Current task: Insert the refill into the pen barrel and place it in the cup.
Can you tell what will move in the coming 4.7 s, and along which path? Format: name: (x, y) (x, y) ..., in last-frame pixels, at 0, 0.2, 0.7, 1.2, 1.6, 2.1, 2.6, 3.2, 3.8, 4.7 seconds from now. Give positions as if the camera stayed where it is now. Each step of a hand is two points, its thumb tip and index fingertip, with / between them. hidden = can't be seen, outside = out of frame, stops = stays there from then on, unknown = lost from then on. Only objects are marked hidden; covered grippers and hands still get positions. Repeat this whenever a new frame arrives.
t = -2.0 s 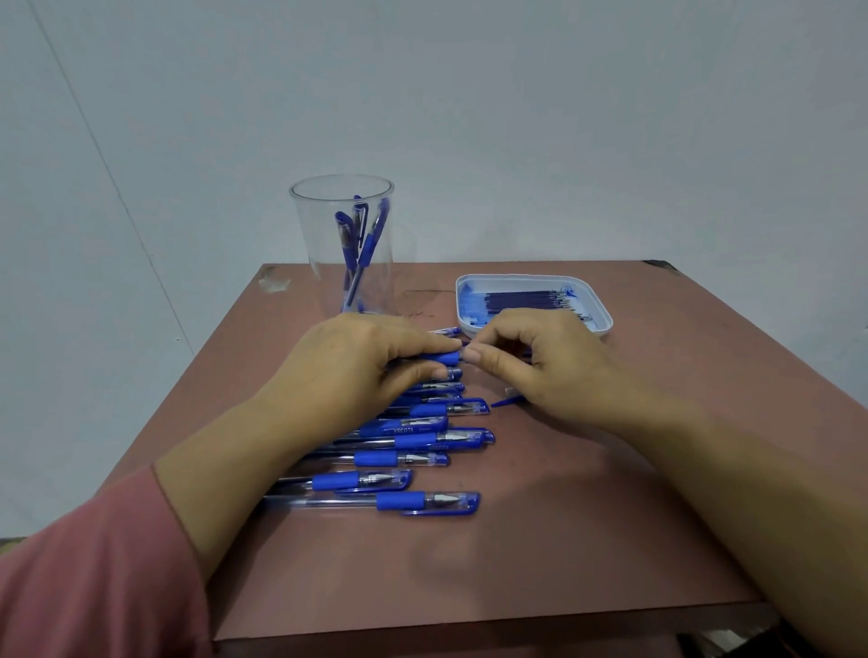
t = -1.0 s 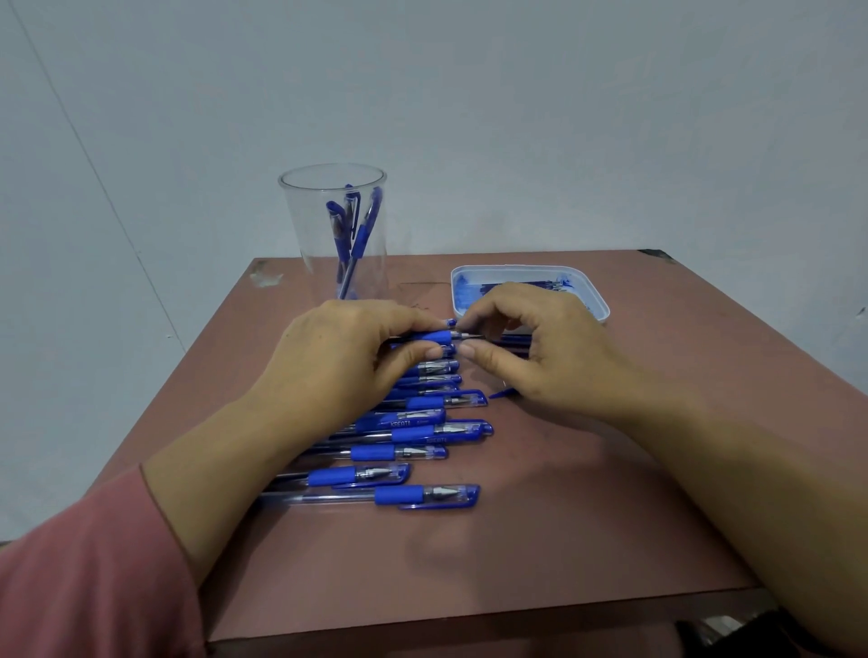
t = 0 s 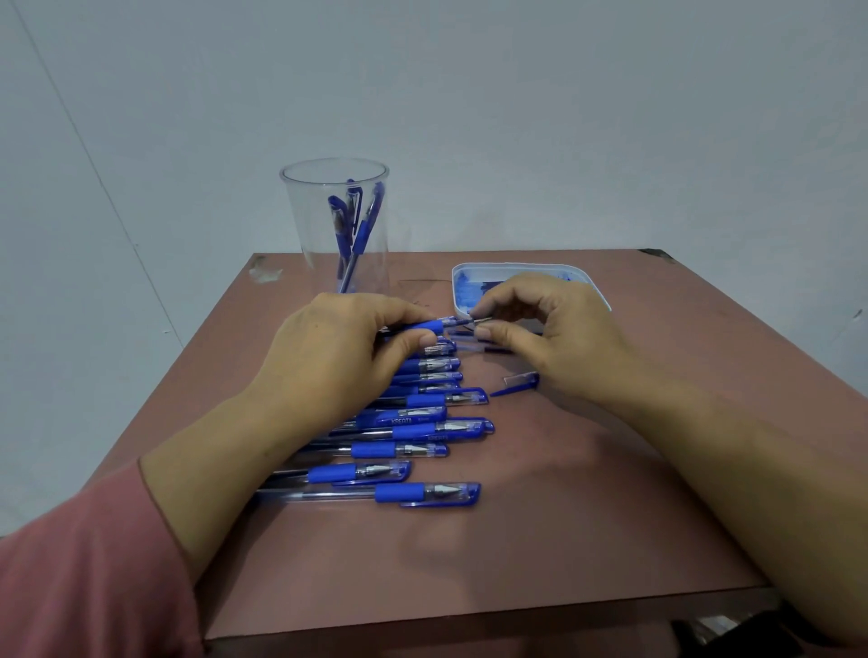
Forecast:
blue gel pen with clear barrel: (385, 334) (376, 327) (375, 326) (372, 320) (374, 325) (385, 335) (385, 337) (374, 329) stops
silver cone pen tip: (475, 322) (506, 309) (502, 313) (493, 344) (485, 367) stops
thin blue ink refill: (456, 323) (456, 314) (452, 316) (446, 310) (448, 317) (458, 330) (466, 331) (528, 324) hidden hidden
right hand: (475, 327)/(471, 314) (503, 311)/(495, 303) (499, 313)/(490, 310) (491, 345)/(484, 340) (487, 360)/(459, 353) (467, 339)/(455, 312) (491, 332)/(473, 319) (538, 322)/(532, 321) (542, 287)/(531, 276) (529, 297)/(524, 292)

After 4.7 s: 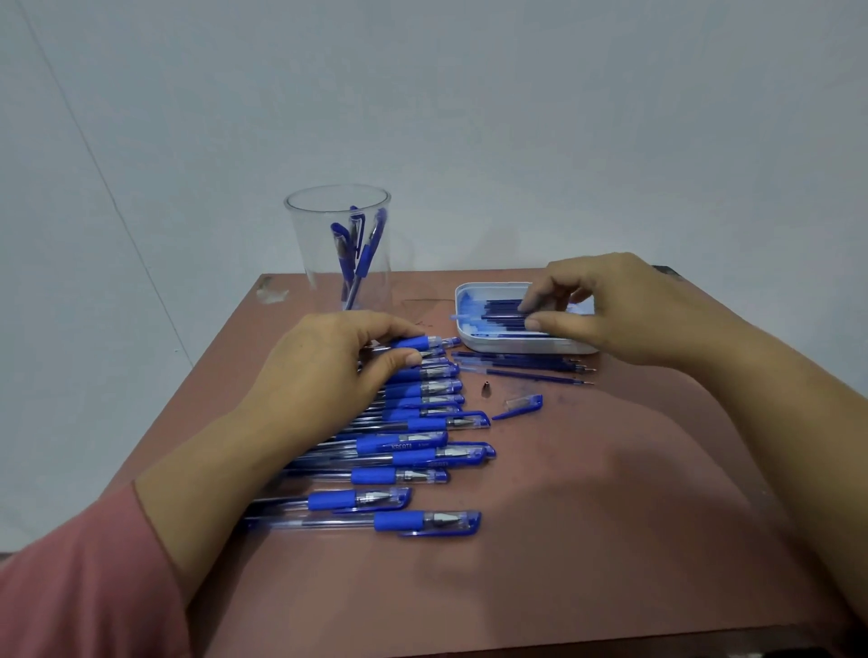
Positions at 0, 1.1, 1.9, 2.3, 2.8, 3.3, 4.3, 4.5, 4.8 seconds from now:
blue gel pen with clear barrel: (373, 349) (382, 363) (380, 359) (379, 358) (377, 356) (381, 353) stops
silver cone pen tip: (487, 389) (487, 389) (487, 389) (487, 389) (484, 372) (463, 342) (457, 352) stops
thin blue ink refill: (515, 319) (468, 359) (458, 354) (455, 352) (453, 347) hidden hidden hidden hidden
left hand: (417, 350)/(423, 329) (433, 370)/(441, 345) (429, 363)/(435, 339) (429, 359)/(436, 335) (429, 358)/(436, 333) (429, 357)/(437, 333) (436, 359)/(444, 336) stops
right hand: (530, 320)/(525, 316) (482, 368)/(477, 357) (483, 356)/(476, 350) (483, 377)/(464, 362) (475, 372)/(482, 374) (468, 346)/(465, 334) (458, 354)/(453, 342) (460, 358)/(452, 327) (463, 349)/(456, 333)

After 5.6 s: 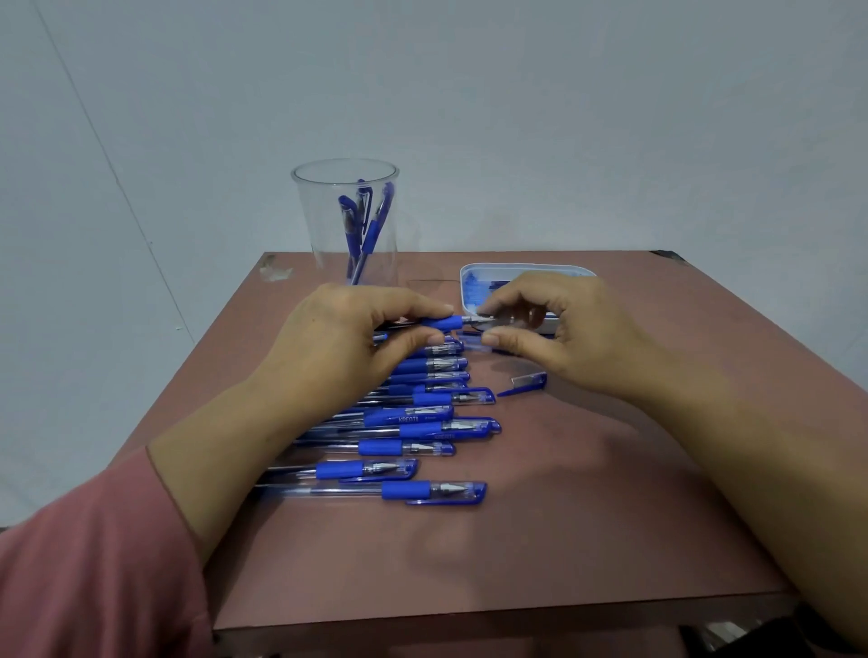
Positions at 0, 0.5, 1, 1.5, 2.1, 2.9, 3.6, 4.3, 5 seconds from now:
blue gel pen with clear barrel: (399, 326) (394, 323) (408, 333) (410, 332) (480, 276) (361, 184) (369, 235) stops
blue gel pen with clear barrel: (400, 427) (400, 427) (400, 427) (400, 427) (400, 427) (400, 427) (400, 427) (425, 335) (413, 321)
clear pen cap with blue clip: (525, 384) (524, 358) (491, 327) (492, 318) (554, 268) (389, 131) hidden hidden hidden
clear pen cap with blue clip: (479, 426) (479, 426) (479, 426) (479, 426) (479, 426) (479, 426) (479, 426) (501, 325) (487, 318)
left hand: (441, 329)/(450, 300) (432, 332)/(441, 305) (448, 341)/(457, 317) (459, 342)/(453, 301) (455, 499)/(422, 348) (454, 491)/(421, 346) (456, 500)/(419, 349) (469, 428)/(430, 299) (458, 327)/(465, 304)
right hand: (481, 335)/(477, 316) (520, 364)/(524, 354) (481, 337)/(480, 320) (479, 324)/(477, 317) (533, 275)/(535, 264) (391, 136)/(396, 118) (467, 421)/(468, 407) (504, 339)/(500, 316) (485, 320)/(491, 305)

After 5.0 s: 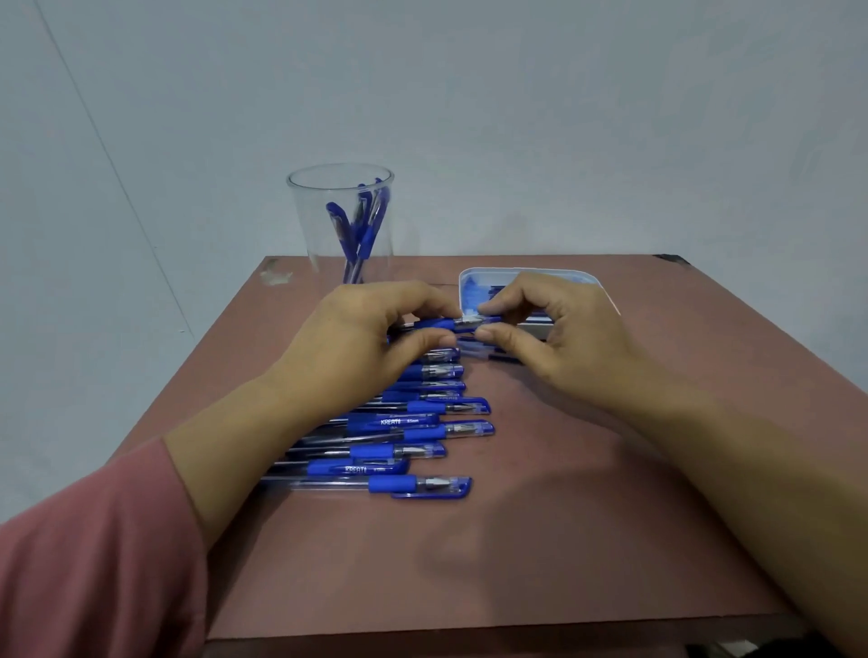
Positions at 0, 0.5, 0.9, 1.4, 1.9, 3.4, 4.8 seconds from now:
blue gel pen with clear barrel: (407, 327) (389, 331) (382, 330) (394, 334) (398, 329) (394, 330) (375, 323)
clear pen cap with blue clip: (479, 324) (485, 317) (490, 359) (498, 393) stops
silver cone pen tip: hidden (456, 326) (452, 326) (465, 333) (469, 324) (460, 326) (481, 372)
left hand: (450, 333)/(458, 310) (442, 331)/(462, 317) (427, 341)/(450, 305) (445, 341)/(463, 306) (441, 339)/(460, 303) (444, 342)/(466, 306) (414, 333)/(432, 303)
right hand: (478, 326)/(483, 311) (501, 315)/(500, 311) (499, 356)/(500, 352) (480, 323)/(474, 334) (469, 332)/(468, 308) (463, 326)/(461, 313) (486, 363)/(465, 356)

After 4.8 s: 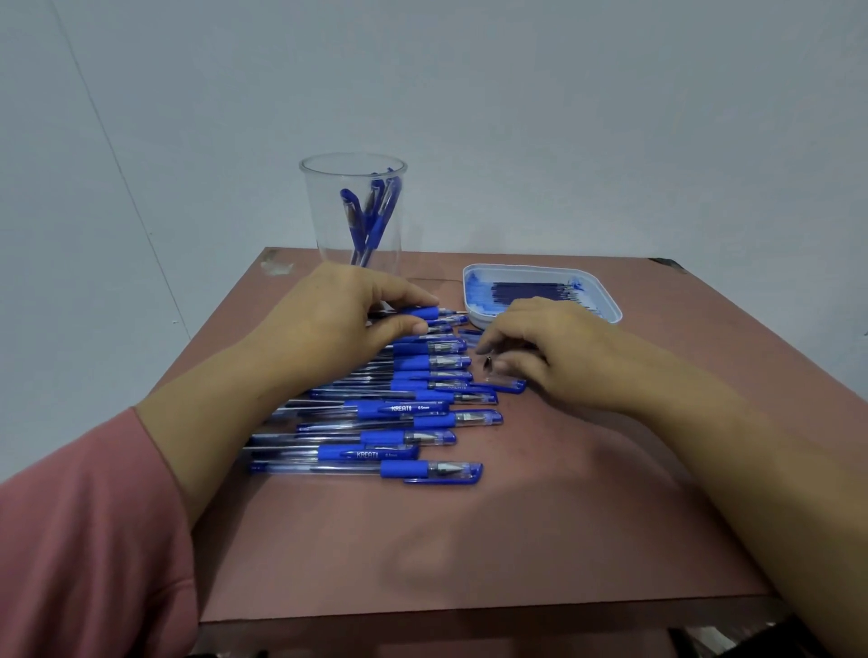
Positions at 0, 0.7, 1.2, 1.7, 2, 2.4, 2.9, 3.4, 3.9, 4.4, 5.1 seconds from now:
blue gel pen with clear barrel: (382, 313) (396, 323) (390, 323) (362, 308) (365, 308) (369, 309) (371, 310) (371, 309) (379, 308) (385, 311) (387, 310)
thin blue ink refill: (453, 312) (480, 317) (494, 321) (536, 354) (537, 355) (544, 366) stops
thin blue ink refill: hidden hidden hidden hidden hidden hidden hidden (535, 307) (543, 286) (521, 315) (520, 311)
left hand: (424, 323)/(442, 294) (445, 331)/(464, 301) (436, 333)/(454, 300) (411, 312)/(419, 284) (414, 316)/(424, 286) (414, 319)/(429, 292) (418, 322)/(431, 293) (419, 320)/(433, 292) (424, 321)/(442, 290) (433, 323)/(449, 291) (432, 314)/(445, 282)
right hand: (493, 355)/(472, 348) (492, 323)/(489, 305) (509, 319)/(502, 315) (546, 352)/(542, 353) (548, 350)/(543, 336) (550, 292)/(541, 277) (532, 311)/(526, 307) (533, 307)/(527, 305) (553, 302)/(544, 291) (533, 327)/(523, 314) (529, 311)/(515, 306)

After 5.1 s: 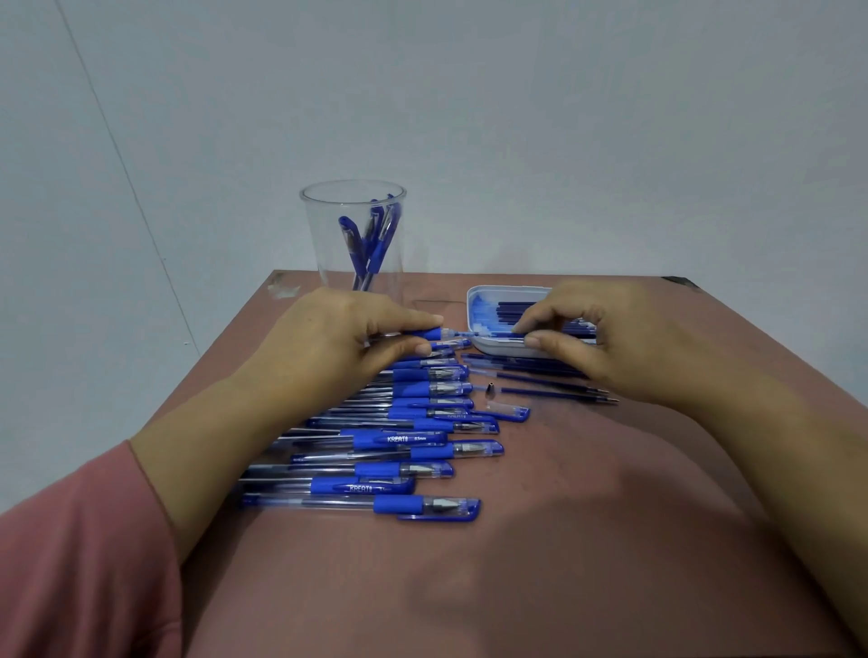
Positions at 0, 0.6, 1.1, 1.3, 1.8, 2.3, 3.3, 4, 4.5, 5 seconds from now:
blue gel pen with clear barrel: (385, 336) (397, 335) (397, 328) (396, 328) (386, 330) (386, 330) (401, 336) (402, 340) (404, 341) (395, 335)
silver cone pen tip: (490, 392) (490, 392) (490, 392) (490, 392) (490, 392) (501, 328) (472, 334) stops
thin blue ink refill: (522, 336) (521, 336) (505, 326) (498, 323) (458, 326) (460, 327) hidden hidden hidden hidden
left hand: (430, 341)/(445, 307) (430, 346)/(455, 319) (426, 338)/(449, 306) (427, 337)/(450, 306) (421, 337)/(441, 308) (421, 340)/(442, 308) (436, 348)/(460, 319) (438, 350)/(463, 319) (437, 352)/(465, 321) (424, 345)/(451, 318)
right hand: (531, 336)/(517, 331) (512, 337)/(504, 327) (496, 339)/(485, 310) (516, 328)/(514, 317) (490, 378)/(474, 365) (504, 331)/(499, 321) (479, 331)/(472, 322) (481, 333)/(471, 310) (478, 338)/(470, 327) (498, 402)/(497, 390)

